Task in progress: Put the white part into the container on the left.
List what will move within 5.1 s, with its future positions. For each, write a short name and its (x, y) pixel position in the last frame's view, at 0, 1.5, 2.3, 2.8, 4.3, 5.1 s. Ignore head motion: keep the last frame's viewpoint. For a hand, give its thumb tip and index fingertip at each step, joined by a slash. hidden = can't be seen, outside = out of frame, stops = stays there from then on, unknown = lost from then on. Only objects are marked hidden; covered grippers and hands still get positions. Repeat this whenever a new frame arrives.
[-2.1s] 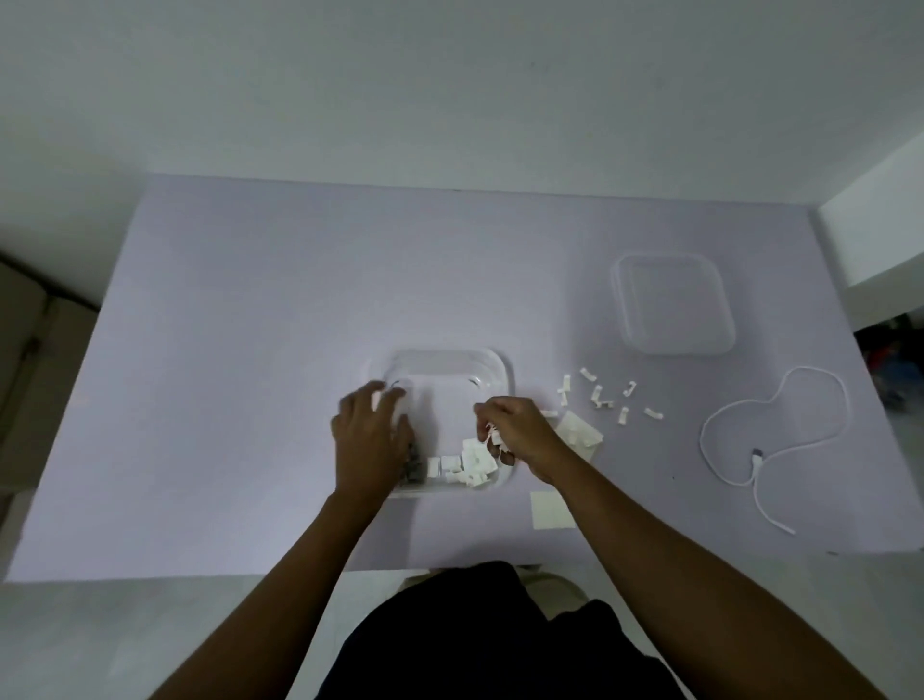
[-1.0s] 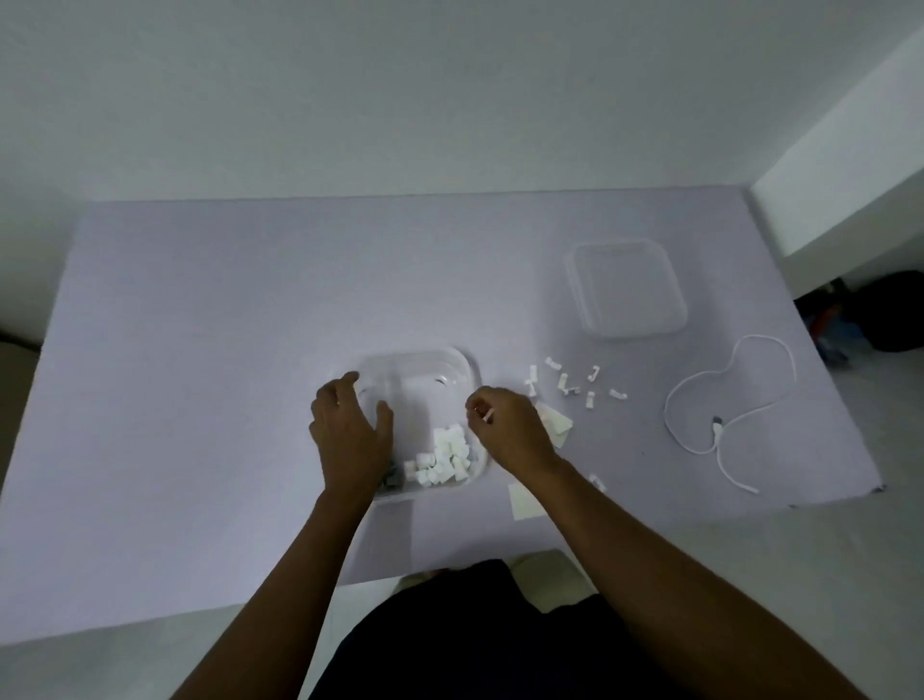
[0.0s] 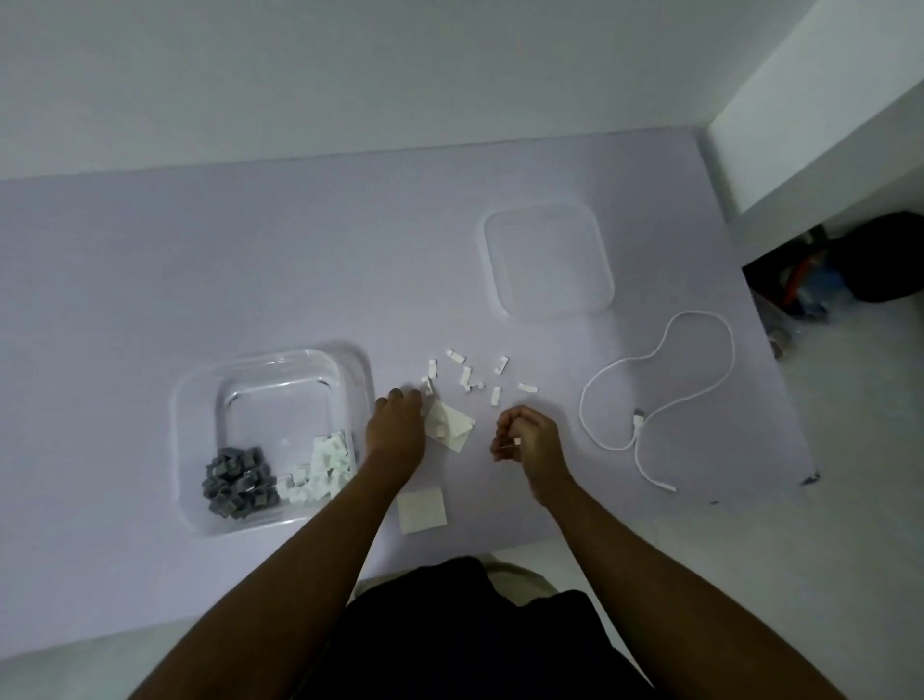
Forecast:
bunch of small white clips: (517, 440) (512, 393) (516, 388) (523, 388) (518, 381) (504, 369)
bunch of small white clips: (426, 384) (432, 396) (426, 387) (419, 378) (421, 370) (452, 363)
left hand: (415, 411)/(414, 402) (455, 423)/(445, 410) (427, 395)/(419, 393) (430, 379)/(416, 383) (421, 365)/(430, 363) (468, 368)/(441, 354)
right hand: (514, 429)/(499, 431) (508, 379)/(516, 389) (492, 388)/(501, 390) (505, 363)/(510, 385) (516, 367)/(511, 380) (499, 377)/(511, 363)

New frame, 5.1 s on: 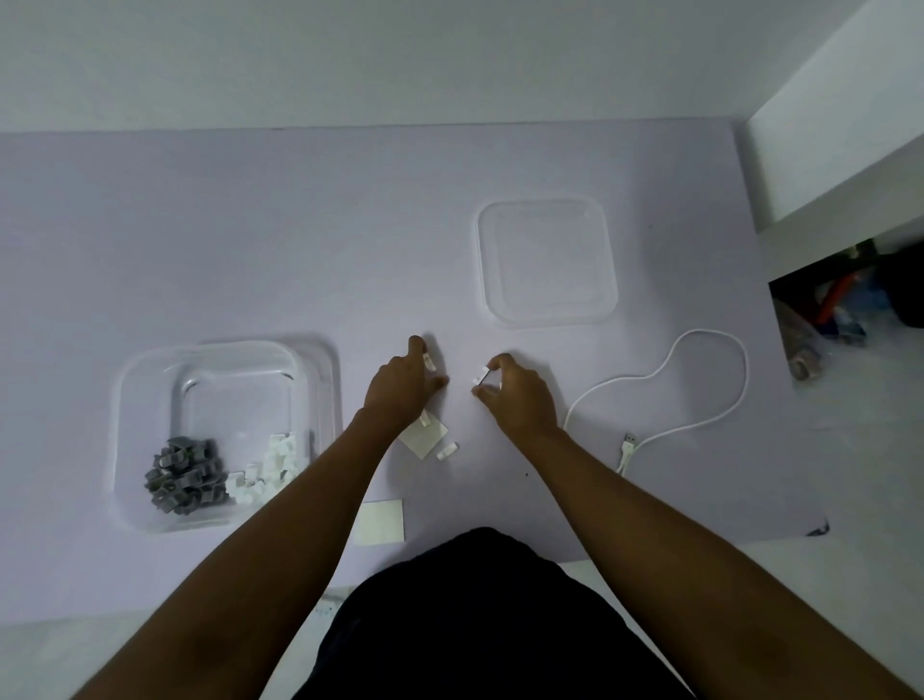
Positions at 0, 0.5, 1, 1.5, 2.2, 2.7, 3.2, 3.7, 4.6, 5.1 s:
bunch of small white clips: (487, 377) (469, 376) (486, 372) (537, 434) (507, 410) (515, 431) (475, 424) (510, 440) (345, 420) (290, 426)
bunch of small white clips: (427, 367) (409, 376) (384, 397) (408, 410) (418, 411) (409, 435) (437, 437) (443, 445) (214, 418) (218, 392)
left hand: (443, 373)/(417, 355) (416, 354)/(408, 369) (385, 403)/(401, 392) (411, 411)/(396, 428) (432, 422)/(408, 410) (412, 431)/(418, 439) (440, 441)/(424, 440) (456, 449)/(446, 427) (186, 404)/(205, 423) (172, 389)/(185, 386)
right hand: (477, 386)/(493, 372) (461, 387)/(472, 361) (485, 371)/(486, 381) (528, 412)/(536, 418) (490, 415)/(498, 413) (505, 398)/(507, 426) (461, 434)/(463, 407) (508, 403)/(502, 413) (317, 386)/(313, 400) (268, 390)/(251, 405)

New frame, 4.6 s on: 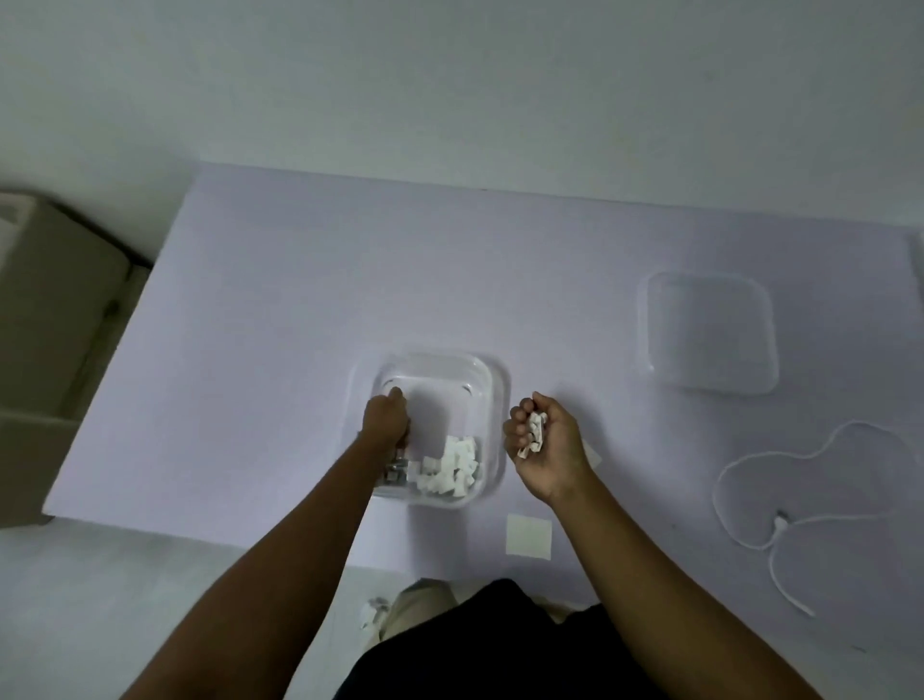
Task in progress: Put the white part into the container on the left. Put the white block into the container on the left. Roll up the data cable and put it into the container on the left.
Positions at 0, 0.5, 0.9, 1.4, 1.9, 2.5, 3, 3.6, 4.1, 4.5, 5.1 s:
flat white square block: (592, 456) (592, 456) (592, 456) (592, 456) (592, 456) (577, 459) (578, 462) (536, 383) (452, 391) (455, 397) (454, 402)
flat white square block: (528, 537) (528, 537) (528, 537) (528, 537) (528, 537) (527, 530) (579, 518) (578, 464) (486, 410) (480, 399) (485, 407)
bunch of small white clips: (534, 433) (484, 430) (445, 418) (412, 391) (418, 386) stops
bunch of small white clips: (393, 411) (398, 390) (408, 388) stops
left hand: (396, 393)/(407, 412) (387, 379)/(398, 379) (354, 340)/(360, 345) (354, 353)/(372, 364) (393, 341)/(385, 335) (569, 453)/(582, 433) (564, 460)/(584, 428) (535, 375)/(524, 392) (453, 380)/(442, 396) (448, 384)/(446, 386) (580, 396)/(582, 387)
right hand: (525, 398)/(526, 409) (478, 394)/(469, 403) (444, 390)/(428, 397) (422, 360)/(404, 377) (491, 379)/(478, 381) (523, 539)/(560, 519) (565, 528)/(608, 503) (589, 463)/(591, 460) (494, 403)/(494, 393) (500, 395)/(493, 383) (649, 467)/(646, 459)

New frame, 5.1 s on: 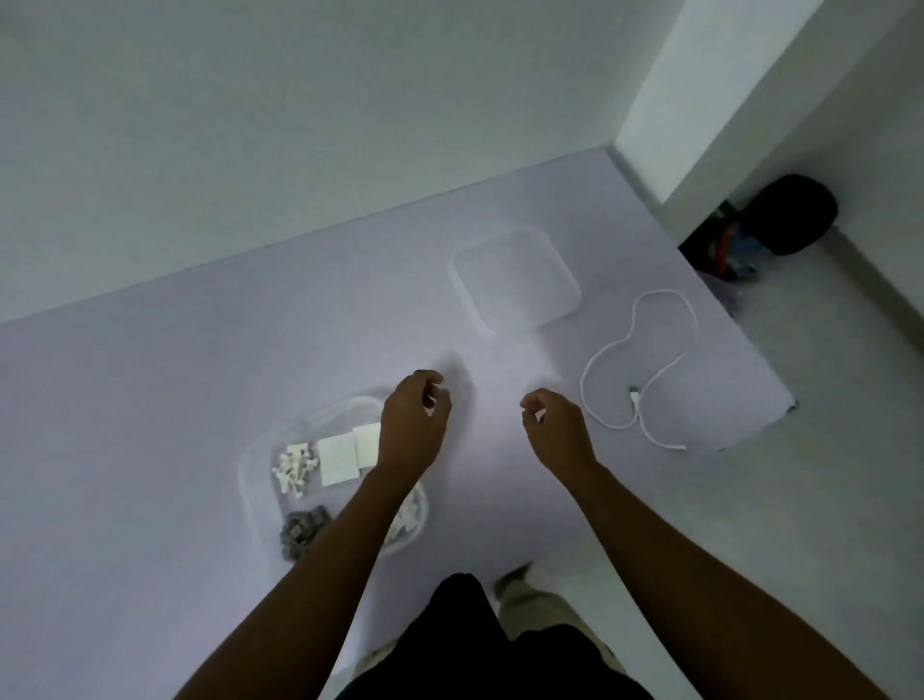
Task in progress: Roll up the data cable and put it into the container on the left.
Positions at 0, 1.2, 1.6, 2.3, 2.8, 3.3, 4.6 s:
white data cable: (641, 369) (713, 364) (637, 306) (445, 302) (196, 288) outside outside
left hand: (441, 390)/(440, 382) (684, 303)/(677, 324) (720, 238)/(702, 277) (512, 199)/(503, 141) unknown
right hand: (528, 414)/(523, 409) (821, 163)/(827, 202) (729, 80)/(702, 114) unknown

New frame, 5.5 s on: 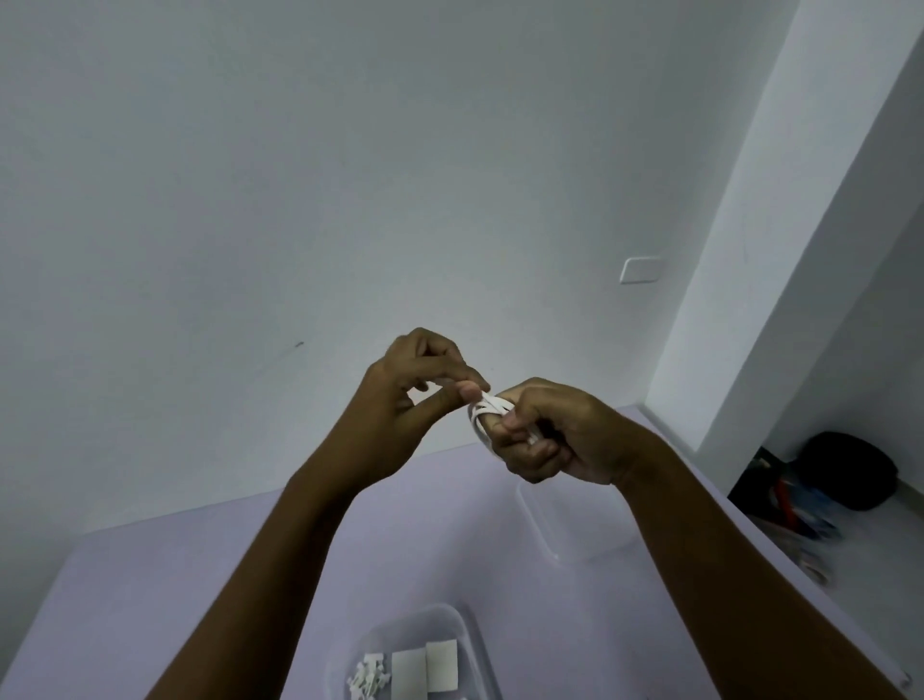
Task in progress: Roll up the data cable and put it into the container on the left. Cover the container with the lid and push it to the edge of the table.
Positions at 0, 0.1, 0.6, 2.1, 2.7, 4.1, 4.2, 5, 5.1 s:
clear plastic container: (411, 673) (411, 673) (411, 673) (411, 673) (411, 673) (411, 673) (411, 673) (411, 673) outside
clear plastic lid: (576, 517) (576, 517) (576, 517) (576, 517) (576, 517) (525, 532) (503, 557) outside outside
white data cable: (491, 414) (491, 417) (496, 405) outside stops
left hand: (476, 385)/(489, 387) (480, 386)/(497, 384) (478, 385)/(501, 389) (401, 696)/(391, 689) (436, 588)/(432, 586) (482, 512)/(460, 518) (452, 542)/(432, 551) (343, 694)/outside (344, 699)/outside
right hand: (503, 423)/(518, 432) (509, 424)/(524, 432) (529, 399)/(544, 411) (413, 692)/(431, 690) (479, 585)/(470, 581) (568, 512)/(576, 511) (543, 539)/(549, 536) (449, 671)/(478, 685) (448, 670)/(473, 689)

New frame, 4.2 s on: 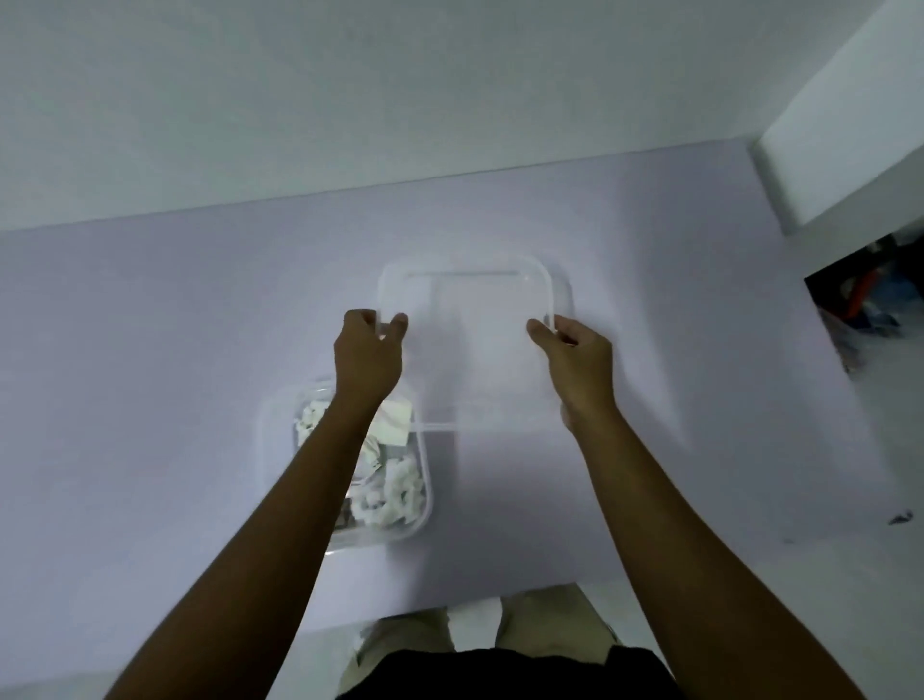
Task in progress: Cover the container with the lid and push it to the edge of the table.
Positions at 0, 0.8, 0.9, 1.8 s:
clear plastic container: (346, 465) (346, 465) (336, 471) (506, 286)
clear plastic lid: (466, 342) (327, 469) (332, 466) (506, 279)
white data cable: (365, 460) (365, 460) (365, 460) (500, 298)
flat white square block: (360, 421) (360, 421) (360, 421) (503, 270)
flat white square block: (393, 423) (393, 423) (393, 423) (536, 271)
bunch of small white clips: (312, 419) (312, 419) (312, 419) (469, 263)
bunch of small white clips: (305, 426) (305, 426) (305, 426) (462, 269)
bunch of chunky white plastic parts: (390, 495) (390, 495) (390, 495) (536, 325)
left hand: (394, 319)/(371, 323) (260, 453)/(242, 451) (263, 455)/(244, 454) (452, 257)/(432, 272)
right hand: (523, 331)/(538, 324) (382, 446)/(409, 467) (380, 445)/(407, 464) (560, 259)/(576, 286)

